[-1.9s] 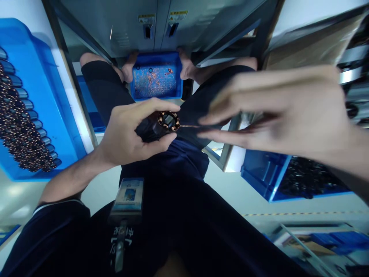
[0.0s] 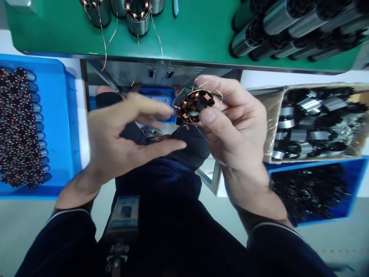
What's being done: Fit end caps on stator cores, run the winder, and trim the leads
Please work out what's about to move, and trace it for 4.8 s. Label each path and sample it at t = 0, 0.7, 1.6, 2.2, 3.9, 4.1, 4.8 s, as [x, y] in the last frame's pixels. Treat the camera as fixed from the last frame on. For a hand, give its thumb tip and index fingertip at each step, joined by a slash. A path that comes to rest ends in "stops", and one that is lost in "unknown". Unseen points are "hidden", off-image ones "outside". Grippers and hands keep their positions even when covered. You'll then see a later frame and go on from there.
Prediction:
copper-wound stator: [197, 107] [205, 111] [188, 129] [176, 124] [183, 141] [186, 142] [176, 140]
left hand: [182, 139]/[184, 108] [181, 113]/[177, 121] [192, 146]/[192, 108] [206, 132]/[188, 114] [185, 151]/[193, 145] [191, 150]/[198, 151] [179, 141]/[182, 134]
right hand: [186, 114]/[185, 79] [200, 113]/[201, 77] [187, 138]/[198, 94] unknown

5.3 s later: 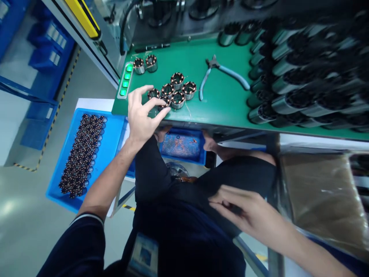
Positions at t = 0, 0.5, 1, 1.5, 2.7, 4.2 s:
copper-wound stator: [139, 66] [135, 68] [206, 183] [226, 177] [216, 184] [197, 168]
left hand: [170, 110]/[161, 106] [151, 74]/[136, 69] [207, 200]/[216, 178] unknown
right hand: [210, 203]/[214, 210] [204, 209]/[202, 215] [201, 183]/[199, 160] [226, 180]/[220, 159] [206, 192]/[219, 167] [212, 174]/[205, 168]

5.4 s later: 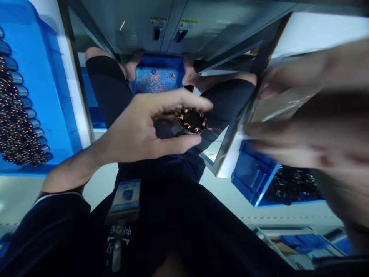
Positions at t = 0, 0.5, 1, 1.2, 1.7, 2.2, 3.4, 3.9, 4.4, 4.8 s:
copper-wound stator: [190, 122] [186, 126] [180, 128] [183, 129] [143, 82] outside outside outside hidden hidden
copper-wound stator: hidden hidden hidden hidden hidden hidden [222, 75] [213, 90] [195, 110] [190, 116]
left hand: [202, 137]/[211, 119] [196, 138]/[202, 123] [192, 138]/[199, 128] [186, 130]/[198, 128] [155, 87]/[149, 80] unknown

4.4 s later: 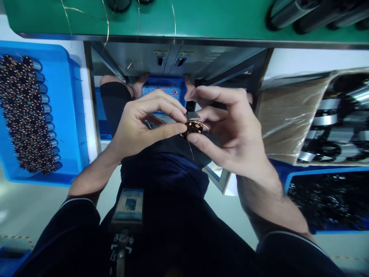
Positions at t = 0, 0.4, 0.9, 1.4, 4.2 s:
copper-wound stator: [193, 126] [189, 131] [184, 137] [182, 121] [179, 141]
left hand: [194, 128]/[183, 122] [172, 118]/[166, 119] [200, 148]/[215, 126] [217, 139]/[200, 108] [184, 152]/[193, 144]

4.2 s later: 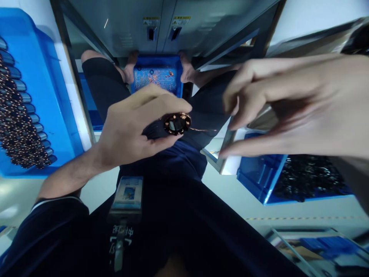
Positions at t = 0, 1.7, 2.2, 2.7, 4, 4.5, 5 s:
copper-wound stator: [176, 124] [90, 95] [130, 96] [116, 86] [53, 91] [56, 174] [15, 181]
blue-handled wire cutters: hidden hidden [177, 111] [168, 98] [171, 83] [170, 81] [170, 79]
left hand: [180, 129]/[189, 118] [125, 95]/[109, 104] [159, 97]/[140, 105] [153, 90]/[135, 100] [88, 86]/[102, 98] [68, 168]/[65, 169] [43, 112]/[19, 104]

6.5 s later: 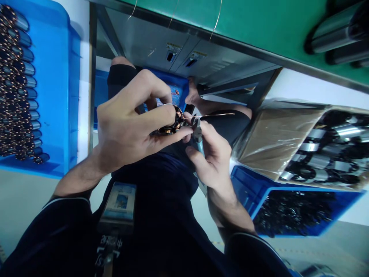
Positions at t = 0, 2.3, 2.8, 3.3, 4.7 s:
copper-wound stator: hidden hidden outside hidden [169, 131]
copper-wound stator: [170, 120] [15, 159] outside hidden hidden
blue-handled wire cutters: [197, 135] hidden [181, 119] [183, 126] [198, 141]
left hand: [190, 127]/[174, 121] [44, 142]/[30, 151] outside unknown

